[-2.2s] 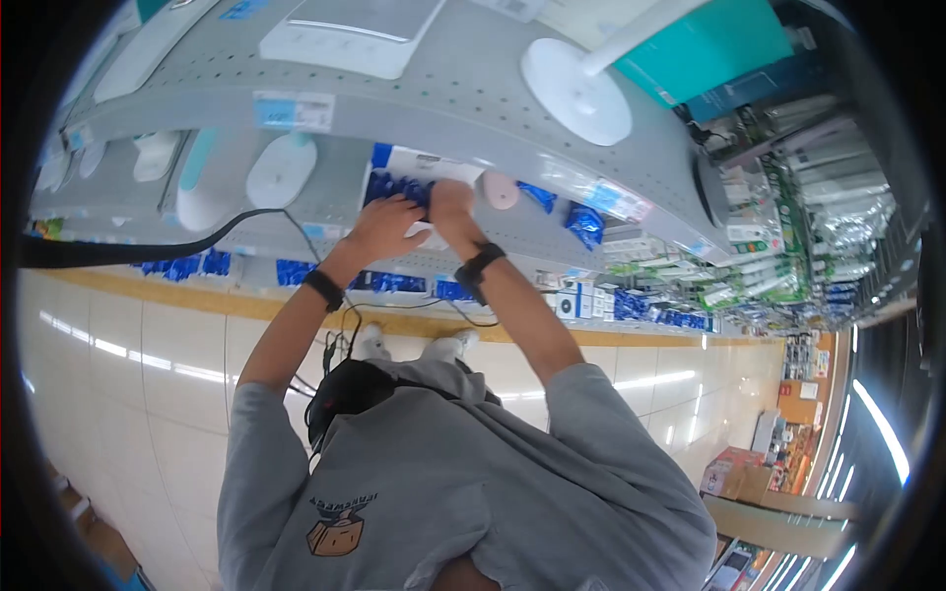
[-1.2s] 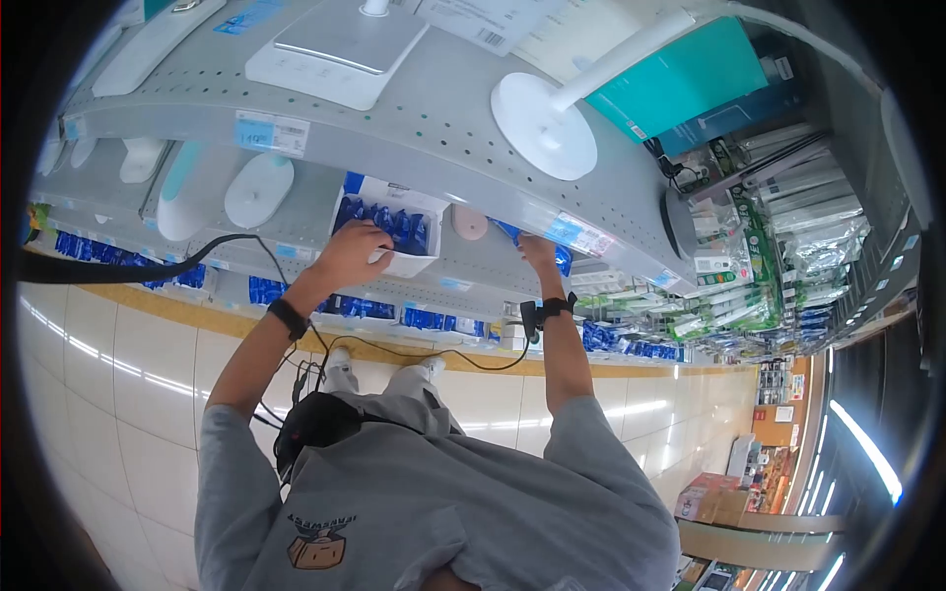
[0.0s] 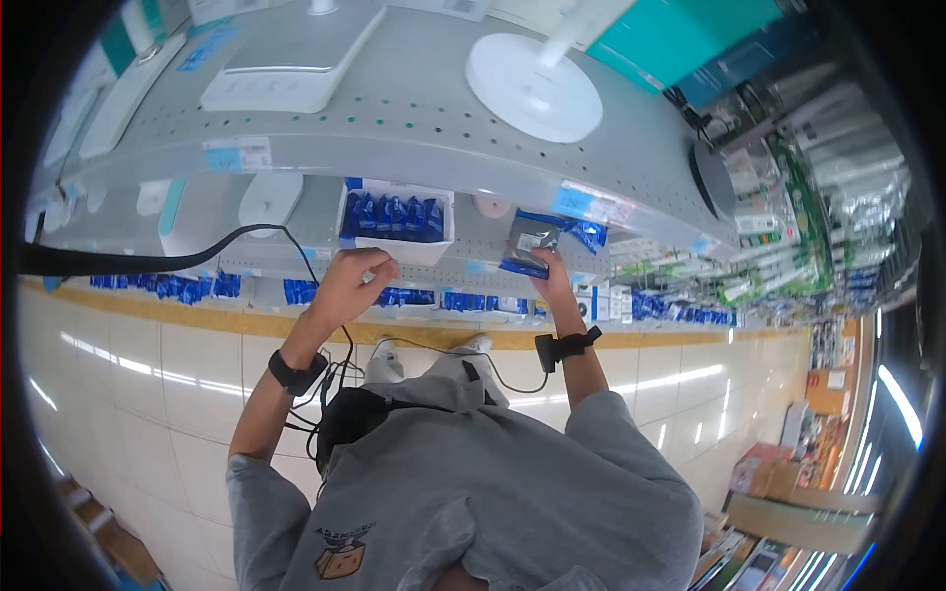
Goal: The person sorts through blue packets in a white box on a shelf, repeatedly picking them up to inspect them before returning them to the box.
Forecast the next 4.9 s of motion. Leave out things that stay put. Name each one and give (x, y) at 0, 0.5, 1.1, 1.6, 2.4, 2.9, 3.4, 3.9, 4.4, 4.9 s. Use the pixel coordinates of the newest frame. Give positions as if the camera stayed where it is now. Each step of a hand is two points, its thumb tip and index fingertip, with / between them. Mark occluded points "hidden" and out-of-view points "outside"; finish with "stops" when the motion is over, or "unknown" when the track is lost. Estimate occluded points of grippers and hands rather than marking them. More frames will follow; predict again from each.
blue and silver packet: (529, 244) (469, 279) (421, 275) (362, 222) (373, 212) (381, 215) (449, 260) (455, 266) (450, 269) (413, 250)
left hand: (391, 268)/(392, 273) (437, 299)/(435, 263) (401, 290)/(387, 249) (378, 195)/(385, 191) (362, 189)/(345, 177) (344, 174)/(384, 192) (389, 249)/(394, 235) (406, 283)/(409, 252) (400, 282)/(401, 249) (393, 267)/(390, 243)
right hand: (539, 253)/(536, 237) (454, 291)/(454, 262) (411, 296)/(406, 264) (363, 242)/(383, 184) (391, 239)/(404, 207) (368, 249)/(403, 196) (435, 267)/(421, 279) (437, 275)/(421, 282) (423, 297)/(418, 299) (413, 250)/(413, 224)

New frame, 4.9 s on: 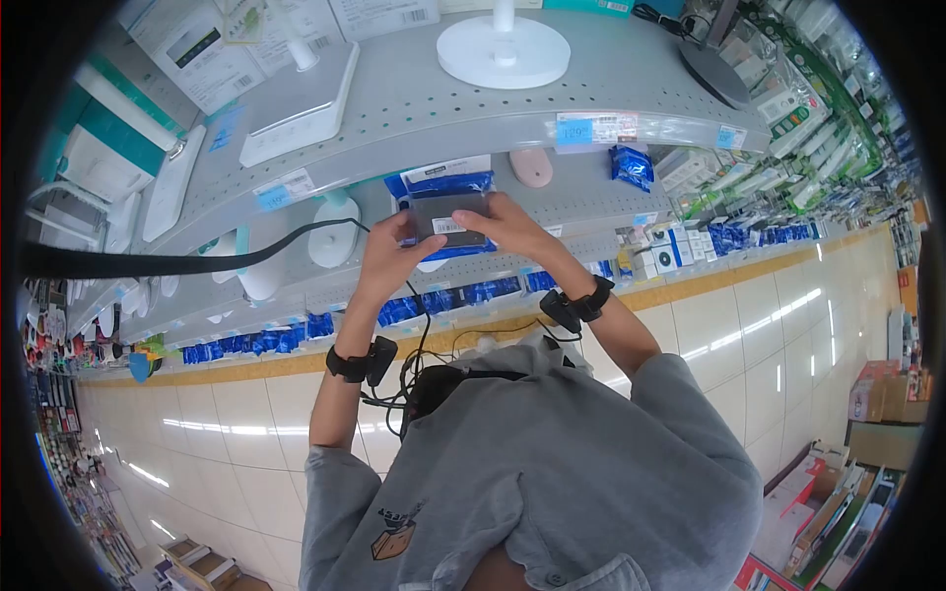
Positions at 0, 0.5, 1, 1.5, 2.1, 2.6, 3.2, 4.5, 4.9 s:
blue and silver packet: (448, 216) (436, 201) (408, 211) (406, 206) (403, 200) (395, 209) (401, 203) stops
left hand: (442, 241)/(435, 223) (411, 223)/(398, 197) (411, 236)/(399, 216) (408, 235)/(399, 213) (404, 227)/(383, 209) (414, 227)/(380, 203) (413, 223)/(395, 215) (413, 239)/(380, 209) (403, 255)/(381, 223)
right hand: (453, 220)/(451, 202) (450, 203)/(446, 177) (407, 210)/(422, 195) (414, 226)/(415, 187) (414, 204)/(423, 191) (395, 192)/(403, 198) (625, 204)/(618, 205) (633, 160)/(662, 165) (639, 173)/(634, 183)

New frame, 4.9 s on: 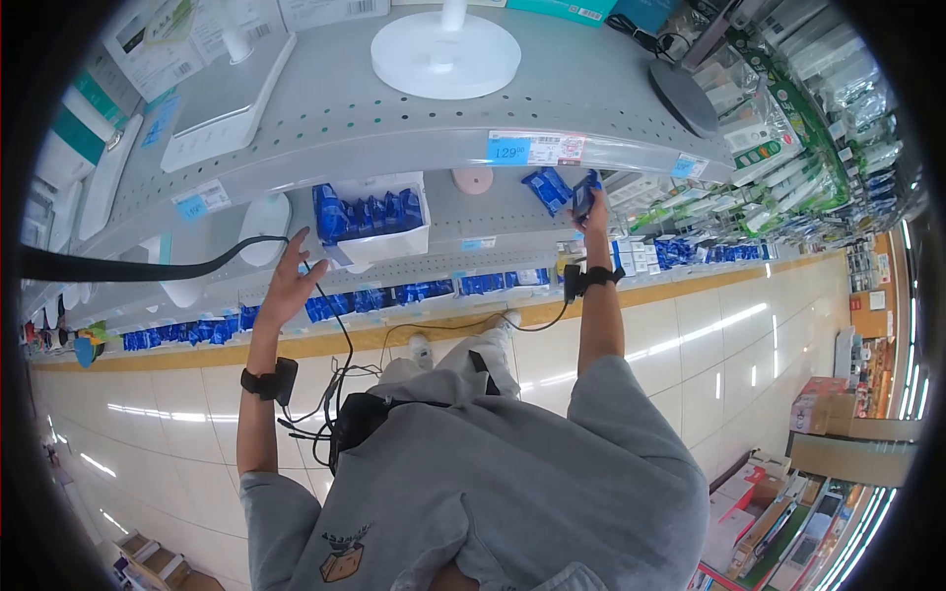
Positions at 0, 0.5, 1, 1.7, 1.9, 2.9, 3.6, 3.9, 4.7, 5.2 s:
blue and silver packet: (585, 197) (514, 225) (377, 276) (360, 299) (364, 298) (372, 289) (376, 268) (373, 256) (378, 226) (352, 216)
left hand: (323, 265)/(304, 229) (397, 277)/(398, 255) (378, 269)/(369, 250) (372, 288)/(363, 270) (373, 287)/(364, 270) (372, 287)/(364, 255) (338, 258)/(343, 255) (336, 249)/(340, 245) (352, 262)/(352, 255) (330, 223)/(303, 203)
right hand: (585, 188)/(578, 198) (558, 222)/(505, 205) (418, 231)/(389, 252) (375, 266)/(380, 262) (377, 265)/(382, 258) (404, 252)/(408, 266) (417, 239)/(421, 244) (417, 225)/(419, 227) (424, 197)/(422, 202) (362, 178)/(365, 174)

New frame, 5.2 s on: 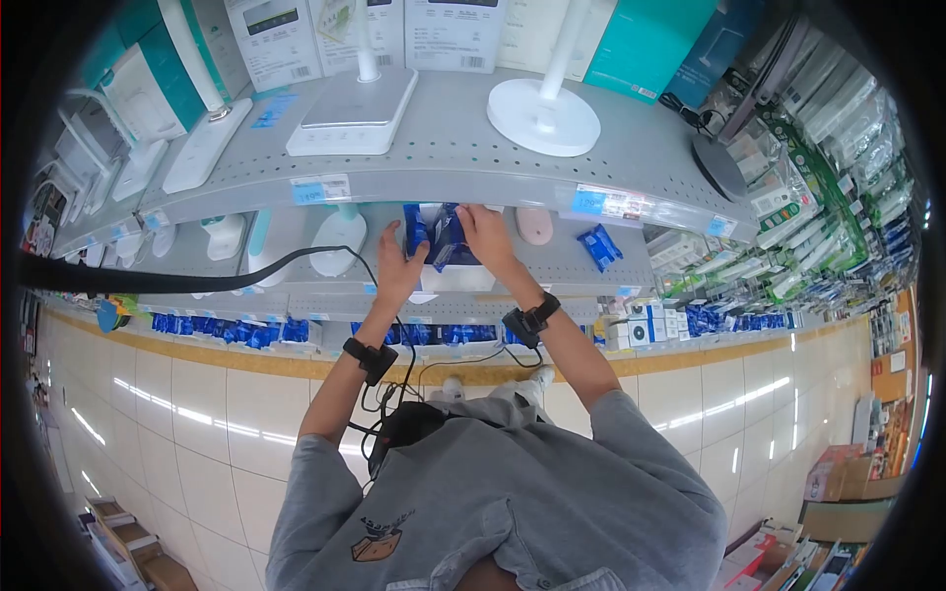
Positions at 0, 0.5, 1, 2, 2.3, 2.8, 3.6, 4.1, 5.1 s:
blue and silver packet: (448, 238) (438, 233) (433, 234) (428, 229) (429, 224) (432, 240) stops
blue and silver packet: (599, 247) (599, 247) (599, 247) (599, 247) (599, 247) (599, 247) (595, 258) (606, 261) (470, 339)
left hand: (420, 243)/(397, 221) (432, 240)/(406, 221) (435, 261)/(404, 225) (441, 247)/(399, 214) (439, 236)/(401, 206) (421, 233)/(403, 216) (424, 230)/(400, 222) (449, 247)/(412, 230) (485, 360)/(461, 329)
right hand: (458, 209)/(459, 207) (454, 213)/(459, 210) (448, 207)/(455, 204) (439, 240)/(439, 225) (439, 243)/(443, 226) (585, 249)/(590, 239) (588, 263)/(605, 239) (597, 258)/(594, 243) (485, 359)/(485, 311)

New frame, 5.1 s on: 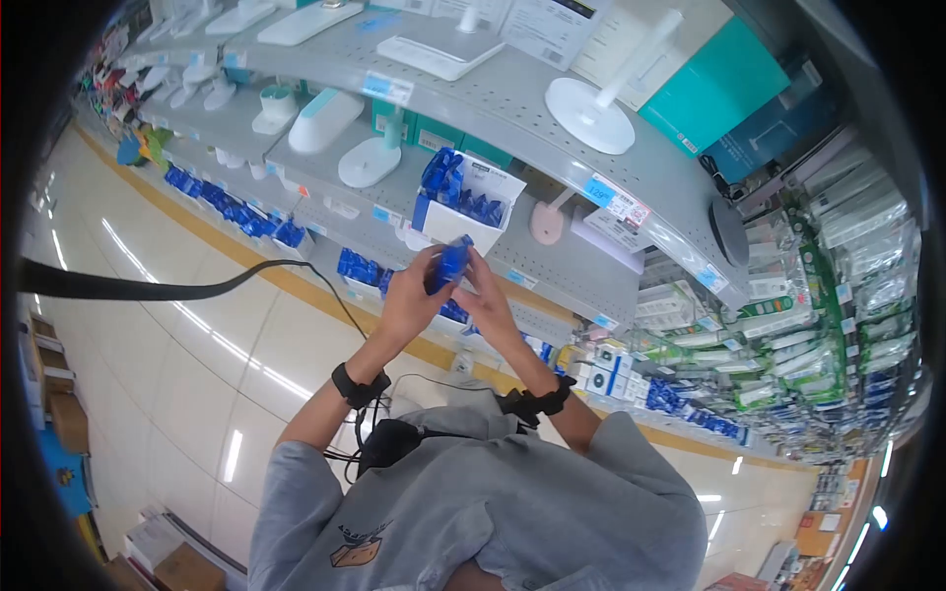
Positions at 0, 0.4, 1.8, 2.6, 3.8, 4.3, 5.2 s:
blue and silver packet: (435, 171) (435, 171) (435, 171) (443, 168) (446, 169) (449, 168) (459, 166)
blue and silver packet: (449, 264) (454, 281) (477, 207) (477, 183) (471, 191) stops
left hand: (454, 286)/(446, 251) (433, 296)/(428, 257) (456, 211)/(458, 197) (453, 181)/(435, 151) (452, 183)/(435, 160) (452, 182)/(436, 163) (468, 200)/(441, 159)
right hand: (454, 287)/(473, 249) (459, 278)/(468, 252) (485, 211)/(486, 211) (492, 172)/(501, 163) (479, 185)/(477, 180) (472, 206)/(478, 179) (470, 207)/(480, 185)

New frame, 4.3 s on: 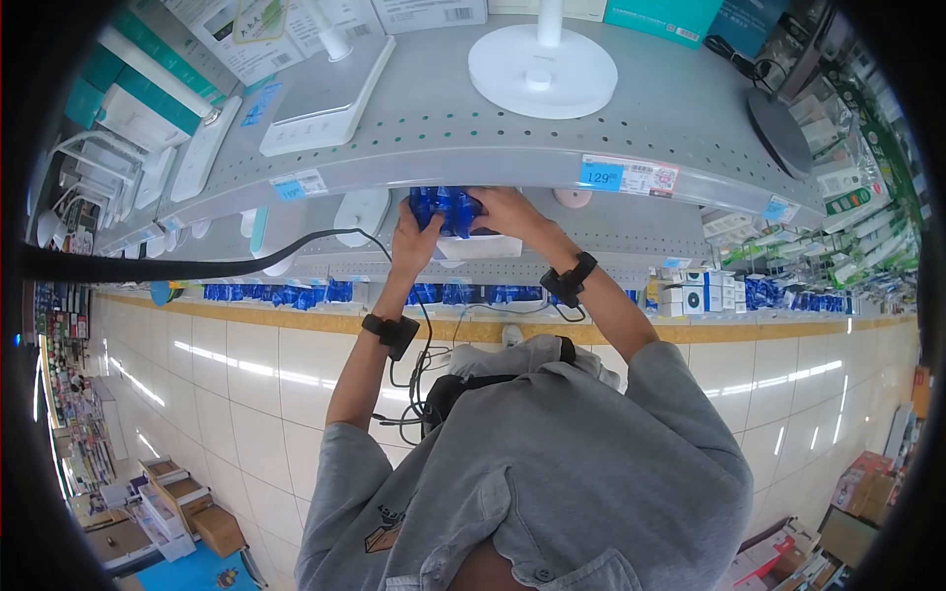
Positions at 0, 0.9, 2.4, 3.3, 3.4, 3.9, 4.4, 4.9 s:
blue and silver packet: (463, 213) (466, 208) (463, 210) (478, 207) (483, 208) (490, 208) (476, 211) (482, 206)
left hand: (438, 214)/(413, 198) (465, 221)/(415, 193) (438, 238)/(417, 219) (458, 228)/(428, 185) (463, 227)/(433, 181) (465, 221)/(456, 207) (454, 220)/(450, 188) (440, 212)/(405, 185)
right hand: (474, 225)/(465, 192) (472, 226)/(472, 195) (462, 192)/(476, 179) (477, 184)/(479, 171) (483, 188)/(484, 177) (512, 199)/(511, 169) (495, 223)/(468, 185) (492, 197)/(500, 168)

